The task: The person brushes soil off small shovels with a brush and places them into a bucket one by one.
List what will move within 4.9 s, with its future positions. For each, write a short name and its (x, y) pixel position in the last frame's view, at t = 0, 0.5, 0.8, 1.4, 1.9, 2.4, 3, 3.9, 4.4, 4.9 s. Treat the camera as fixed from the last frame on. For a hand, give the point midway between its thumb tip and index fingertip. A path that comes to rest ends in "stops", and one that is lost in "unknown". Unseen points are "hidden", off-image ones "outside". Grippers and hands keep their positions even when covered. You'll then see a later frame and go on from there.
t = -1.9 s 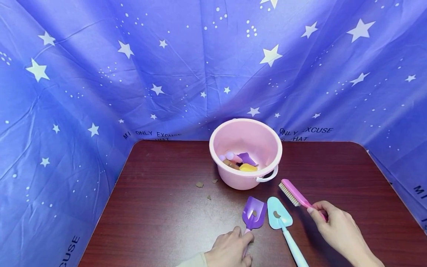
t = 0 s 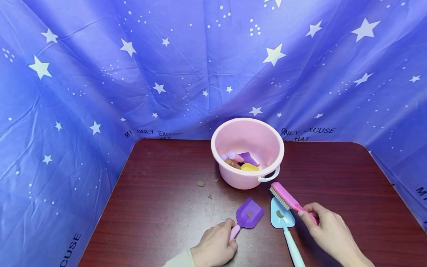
purple toy shovel with pink handle: (243, 221) (233, 219) (229, 216) (222, 215) stops
pink brush: (293, 202) (281, 204) (272, 206) (248, 213) (236, 217) (233, 219) (235, 217) (241, 211) (233, 219) (236, 218)
left hand: (239, 236) (230, 234) (225, 232) (220, 230) (217, 228) (216, 229) (215, 229) (215, 233) stops
right hand: (308, 212) (296, 215) (287, 218) (262, 224) (250, 228) (247, 230) (249, 229) (253, 222) (246, 231) (250, 229)

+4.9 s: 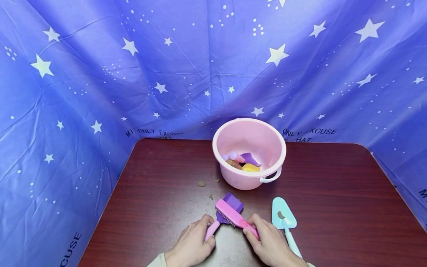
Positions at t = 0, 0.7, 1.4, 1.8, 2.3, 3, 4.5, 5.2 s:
pink brush: (238, 219) (246, 211) (256, 208) (259, 210) (254, 214) (244, 229) (251, 225) (251, 225)
right hand: (251, 230) (259, 222) (268, 219) (272, 220) (269, 227) (257, 238) (264, 236) (265, 237)

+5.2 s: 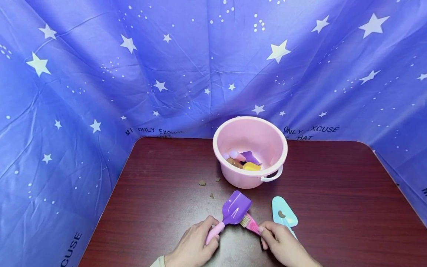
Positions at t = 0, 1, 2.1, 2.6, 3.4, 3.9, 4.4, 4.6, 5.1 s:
purple toy shovel with pink handle: (229, 216) (229, 218) (209, 208) (196, 193) (192, 174) (202, 160) (215, 150) (222, 147) (229, 142)
pink brush: (252, 224) (261, 211) (276, 206) (287, 204) (303, 199) (308, 197) (314, 195) (316, 193) (319, 188)
left hand: (223, 235) (222, 237) (206, 226) (193, 212) (187, 192) (195, 177) (206, 166) (213, 160) (223, 152)
right hand: (266, 236) (278, 224) (294, 221) (304, 218) (320, 212) (325, 210) (331, 209) (333, 207) (336, 202)

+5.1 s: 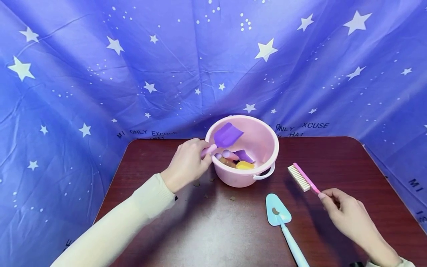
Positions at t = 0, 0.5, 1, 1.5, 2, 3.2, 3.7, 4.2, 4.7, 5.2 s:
purple toy shovel with pink handle: (220, 142) (227, 141) (228, 142) (232, 149) stops
left hand: (214, 152) (226, 148) (228, 146) (233, 144) (232, 146) (235, 153) (240, 163) (245, 179) (257, 209) (264, 229)

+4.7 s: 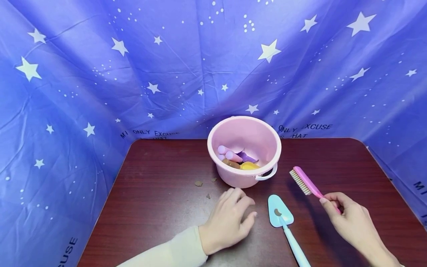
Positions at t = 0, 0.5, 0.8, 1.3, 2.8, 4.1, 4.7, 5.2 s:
light blue toy shovel: (284, 225) (284, 225) (284, 225) (284, 225) (283, 226) (277, 228) (275, 229) (273, 230)
left hand: (259, 210) (267, 229) (269, 231) (281, 240) (301, 253) (281, 247) (271, 244) (269, 243)

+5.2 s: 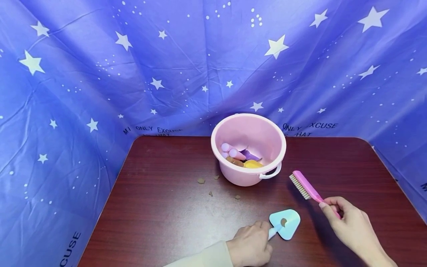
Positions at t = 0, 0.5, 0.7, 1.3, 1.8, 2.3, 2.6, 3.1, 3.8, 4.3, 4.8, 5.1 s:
light blue toy shovel: (276, 229) (267, 224) (263, 222) (253, 218) (247, 216) (246, 215) (244, 215) stops
pink brush: (312, 192) (310, 194) (309, 194) (301, 198) (290, 205) (280, 209) (272, 210) (265, 215) (264, 215) (268, 212) (275, 209) (279, 206)
left hand: (272, 242) (261, 238) (257, 236) (247, 232) (242, 230) (240, 229) stops
right hand: (329, 204) (326, 206) (325, 207) (317, 210) (306, 219) (295, 221) (287, 220) (279, 223) (277, 224) (281, 222) (287, 218) (292, 215)

